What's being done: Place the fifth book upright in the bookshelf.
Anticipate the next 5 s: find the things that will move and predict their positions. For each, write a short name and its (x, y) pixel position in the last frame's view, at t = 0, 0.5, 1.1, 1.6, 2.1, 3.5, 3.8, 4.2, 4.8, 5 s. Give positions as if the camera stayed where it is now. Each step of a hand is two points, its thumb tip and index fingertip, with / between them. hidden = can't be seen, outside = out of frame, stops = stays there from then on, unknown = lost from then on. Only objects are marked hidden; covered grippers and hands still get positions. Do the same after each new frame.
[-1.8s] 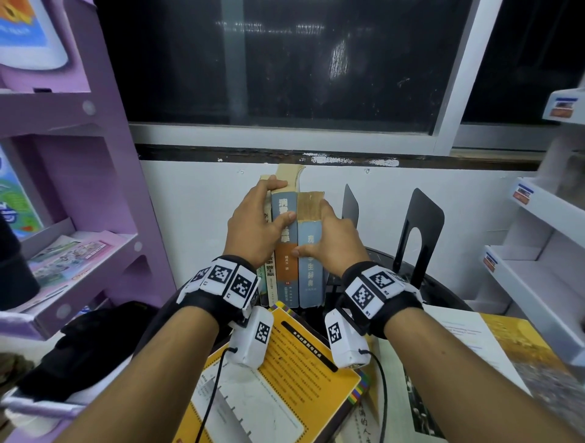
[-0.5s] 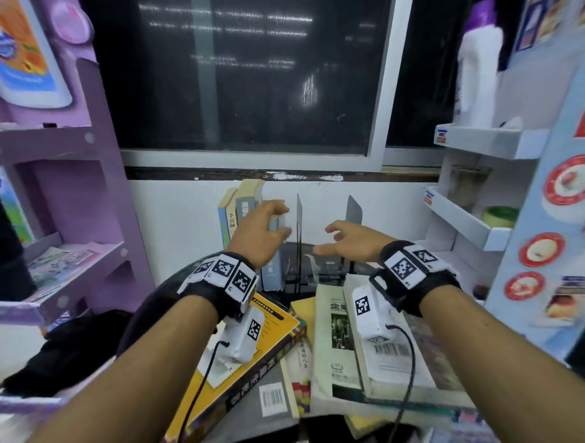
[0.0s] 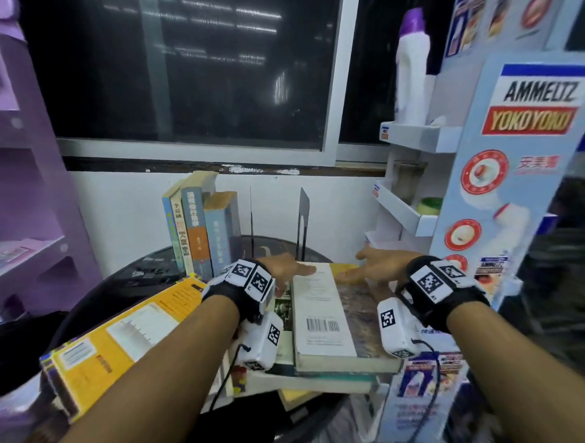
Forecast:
white and yellow book with painting cover: (340, 312) (337, 315) (329, 291) (299, 253) (286, 259) (255, 230) (251, 227) (249, 226) (244, 228) (243, 231)
left hand: (316, 268)/(300, 278) (319, 290)/(306, 287) (309, 266)/(296, 243) (281, 237)/(262, 191) (262, 242)/(256, 185) (227, 205)/(203, 179) stops
right hand: (334, 274)/(356, 255) (348, 304)/(354, 298) (341, 279)/(349, 259) (301, 255)/(336, 210) (293, 229)/(295, 203) (243, 191)/(256, 179) (246, 188)/(254, 179) (238, 187)/(247, 183) (238, 183)/(248, 178) (230, 187)/(248, 182)

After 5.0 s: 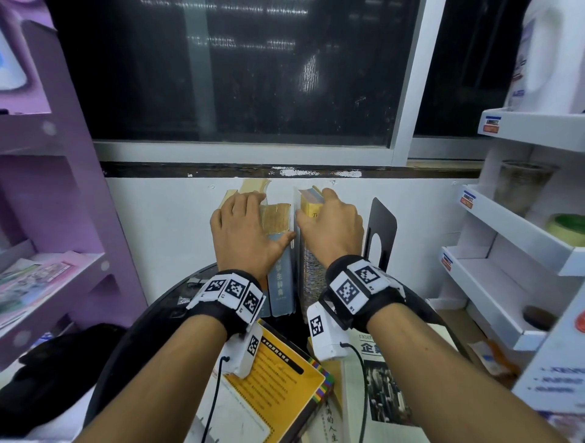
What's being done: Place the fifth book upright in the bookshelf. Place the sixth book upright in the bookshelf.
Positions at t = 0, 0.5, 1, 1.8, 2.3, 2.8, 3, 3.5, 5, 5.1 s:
orange-yellow book with black spine: (267, 391) (267, 391) (267, 391) (267, 391) (267, 391) (267, 391) (267, 391) (267, 391) (224, 406) (224, 406)
left hand: (293, 229)/(262, 196) (292, 231)/(263, 196) (292, 230)/(264, 197) (295, 230)/(265, 199) (292, 231)/(264, 198) (287, 234)/(263, 194) (285, 234)/(263, 193) (284, 233)/(263, 193) (225, 381)/(233, 336) (222, 380)/(230, 343)
right hand: (300, 206)/(320, 198) (291, 260)/(314, 206) (294, 265)/(310, 210) (288, 251)/(298, 203) (289, 248)/(302, 201) (288, 253)/(306, 194) (293, 251)/(313, 196) (290, 251)/(312, 195) (273, 415)/(300, 374) (271, 415)/(298, 376)

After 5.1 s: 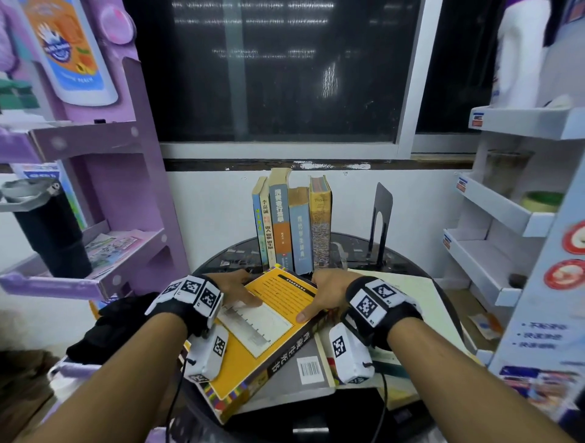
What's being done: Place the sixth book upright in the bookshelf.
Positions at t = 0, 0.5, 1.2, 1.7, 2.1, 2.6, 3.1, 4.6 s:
orange-yellow book with black spine: (258, 332) (251, 322) (282, 249) (327, 236) (351, 220) (376, 195) (362, 195) (336, 206)
left hand: (260, 298)/(264, 281) (246, 296)/(252, 276) (258, 238)/(245, 202) (304, 217)/(290, 185) (325, 199)/(312, 179) (333, 198)/(323, 176) (333, 199)/(324, 179) (329, 208)/(324, 179)
right hand: (294, 320)/(313, 304) (296, 302)/(297, 268) (313, 218)/(318, 184) (347, 186)/(348, 149) (365, 168)/(373, 137) (380, 153)/(393, 124) (363, 165)/(377, 141) (332, 190)/(336, 170)

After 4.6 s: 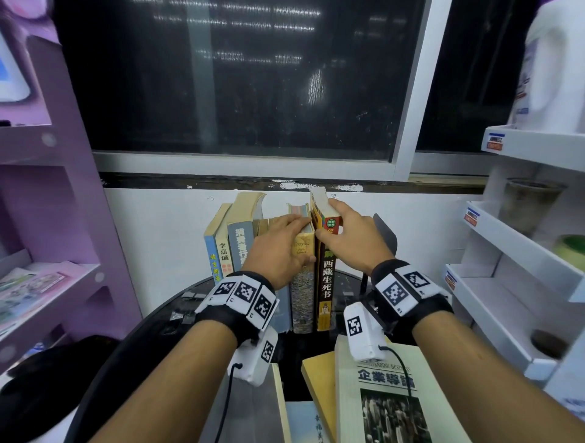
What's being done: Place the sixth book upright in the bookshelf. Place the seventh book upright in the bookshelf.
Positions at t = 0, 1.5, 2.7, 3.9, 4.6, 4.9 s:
pale green book with city photo: (393, 406) (393, 406) (393, 406) (381, 399) (375, 330) (371, 302)
left hand: (315, 254)/(309, 212) (315, 253)/(308, 214) (369, 355)/(340, 311) (386, 421)/(353, 396) (367, 350)/(353, 312) (361, 315)/(341, 271)
right hand: (319, 229)/(324, 201) (318, 266)/(326, 199) (412, 362)/(417, 335) (450, 441)/(453, 389) (439, 340)/(475, 283) (439, 333)/(472, 281)

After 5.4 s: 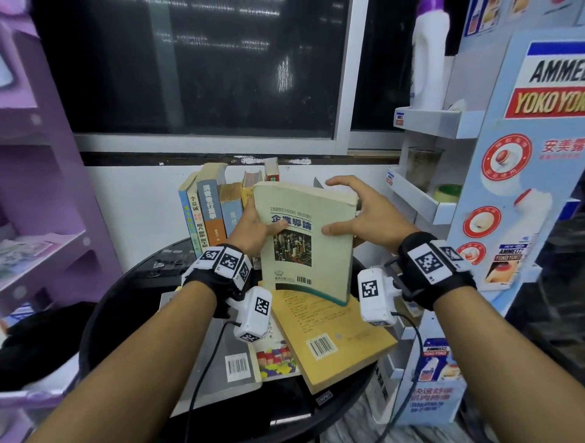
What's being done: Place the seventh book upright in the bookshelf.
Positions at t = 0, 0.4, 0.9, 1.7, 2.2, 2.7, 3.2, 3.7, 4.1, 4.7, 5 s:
pale green book with city photo: (304, 242) (312, 247) (315, 221) (292, 207) (286, 211) stops
left hand: (285, 221)/(271, 199) (283, 212)/(274, 187) (276, 189)/(265, 166) (278, 187)/(272, 171) (275, 186)/(274, 166) (275, 185)/(275, 165) (274, 185)/(272, 164) (274, 185)/(271, 167) (273, 186)/(271, 167) (269, 191)/(266, 168) (265, 198)/(263, 173)
right hand: (323, 228)/(328, 187) (323, 210)/(324, 174) (321, 186)/(328, 160) (289, 183)/(302, 160) (280, 189)/(286, 167) (278, 218)/(284, 170) (279, 209)/(283, 168) (276, 213)/(282, 170) (274, 214)/(281, 171) (280, 215)/(285, 173) (283, 220)/(288, 179)

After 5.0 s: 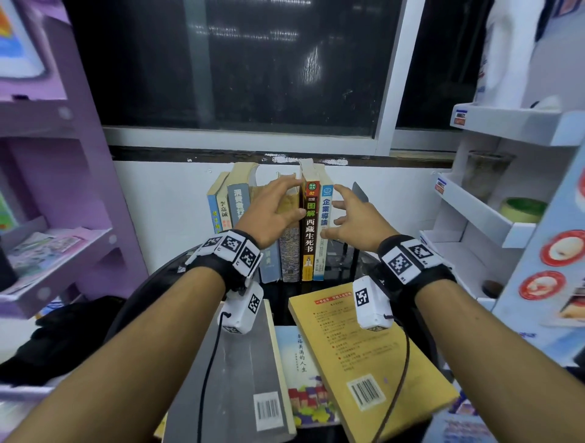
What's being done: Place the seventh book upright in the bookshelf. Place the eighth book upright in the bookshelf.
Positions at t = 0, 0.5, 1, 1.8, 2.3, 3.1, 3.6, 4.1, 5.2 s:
gray book with barcode: (233, 375) (233, 375) (238, 351) (236, 350) (244, 322) (304, 270) (346, 262) (355, 244) (337, 239)
left hand: (304, 208)/(302, 179) (274, 257)/(267, 230) (234, 326)/(211, 312) (217, 334)/(202, 296) (209, 292)/(202, 265) (293, 232)/(289, 204) (316, 199)/(310, 175) (333, 193)/(322, 169) (323, 197)/(318, 168)
right hand: (323, 233)/(330, 185) (291, 271)/(305, 230) (242, 337)/(264, 301) (227, 377)/(256, 333) (260, 320)/(275, 258) (324, 249)/(320, 210) (377, 219)/(371, 189) (377, 203)/(371, 183) (331, 198)/(329, 183)

